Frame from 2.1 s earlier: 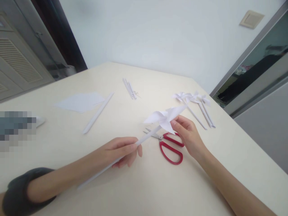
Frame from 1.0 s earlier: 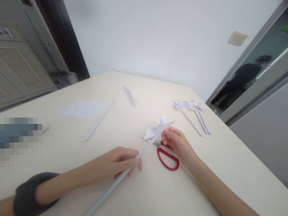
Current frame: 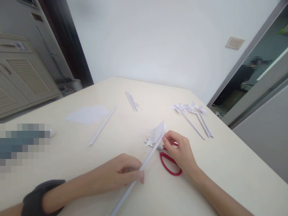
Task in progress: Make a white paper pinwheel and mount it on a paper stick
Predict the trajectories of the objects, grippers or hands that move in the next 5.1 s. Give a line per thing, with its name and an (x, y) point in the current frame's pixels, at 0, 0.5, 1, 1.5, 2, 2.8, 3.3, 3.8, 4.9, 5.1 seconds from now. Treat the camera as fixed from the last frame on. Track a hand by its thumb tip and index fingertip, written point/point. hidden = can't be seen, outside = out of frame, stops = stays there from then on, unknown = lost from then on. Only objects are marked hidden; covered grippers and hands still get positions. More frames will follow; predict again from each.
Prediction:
white paper pinwheel on a stick: (152, 153) (155, 152) (159, 153) (165, 156) (163, 153) (152, 150) (156, 141) (150, 148) stops
left hand: (146, 174)/(143, 185) (144, 179)/(145, 179) (144, 189)/(143, 184) (149, 196)/(151, 200) (152, 196)/(150, 202) (150, 196)/(148, 196) (134, 140)/(139, 134) (129, 132)/(137, 126) (132, 135)/(136, 135) (130, 133)/(133, 134)
right hand: (166, 139)/(165, 145) (171, 131)/(169, 138) (172, 130)/(169, 135) (171, 133)/(173, 138) (170, 134)/(170, 137) (149, 161)/(139, 158) (159, 146)/(148, 143) (156, 152)/(155, 167) (156, 155)/(152, 165) (156, 152)/(149, 157)

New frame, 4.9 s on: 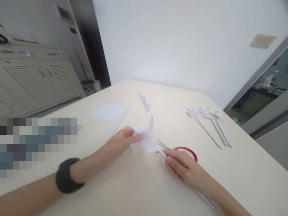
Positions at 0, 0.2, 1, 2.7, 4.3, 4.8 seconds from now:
white paper pinwheel on a stick: (161, 152) (162, 151) (153, 134) (201, 124) hidden (204, 124)
left hand: (145, 135)/(149, 136) (144, 133)/(146, 135) (135, 123)/(139, 121) unknown
right hand: (167, 158)/(163, 167) (167, 155)/(160, 159) (177, 148)/(172, 148) (208, 132)/(209, 128) unknown

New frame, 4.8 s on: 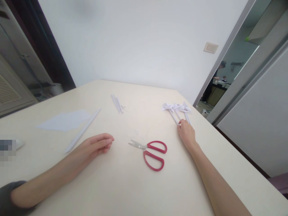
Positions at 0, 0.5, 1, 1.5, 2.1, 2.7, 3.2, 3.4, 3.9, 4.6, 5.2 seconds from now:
red-handled scissors: (150, 151) (150, 151) (150, 151) (150, 151) (150, 151) (150, 151) (150, 151) (150, 151) (151, 150) (156, 136) (155, 145)
right hand: (178, 126)/(180, 123) (157, 132)/(156, 132) (144, 150)/(144, 149) (145, 151)/(143, 151) (140, 157)/(136, 162) (146, 146)/(141, 147) (142, 151)/(134, 149) (143, 149)/(137, 147) (152, 153)/(149, 147) (156, 139)/(155, 132) (158, 142)/(155, 138)

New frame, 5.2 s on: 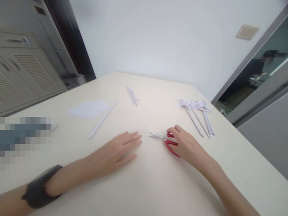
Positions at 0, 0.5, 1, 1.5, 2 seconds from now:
red-handled scissors: (169, 141) (173, 135) (174, 134) (170, 133) (165, 135)
left hand: (134, 156)/(143, 143) (137, 152)/(144, 135) (143, 157)/(152, 140) (141, 151)/(148, 144) (138, 153)/(148, 144)
right hand: (174, 140)/(170, 135) (175, 135)/(172, 130) (176, 135)/(174, 132) (173, 133)/(169, 132) (169, 136)/(164, 133)

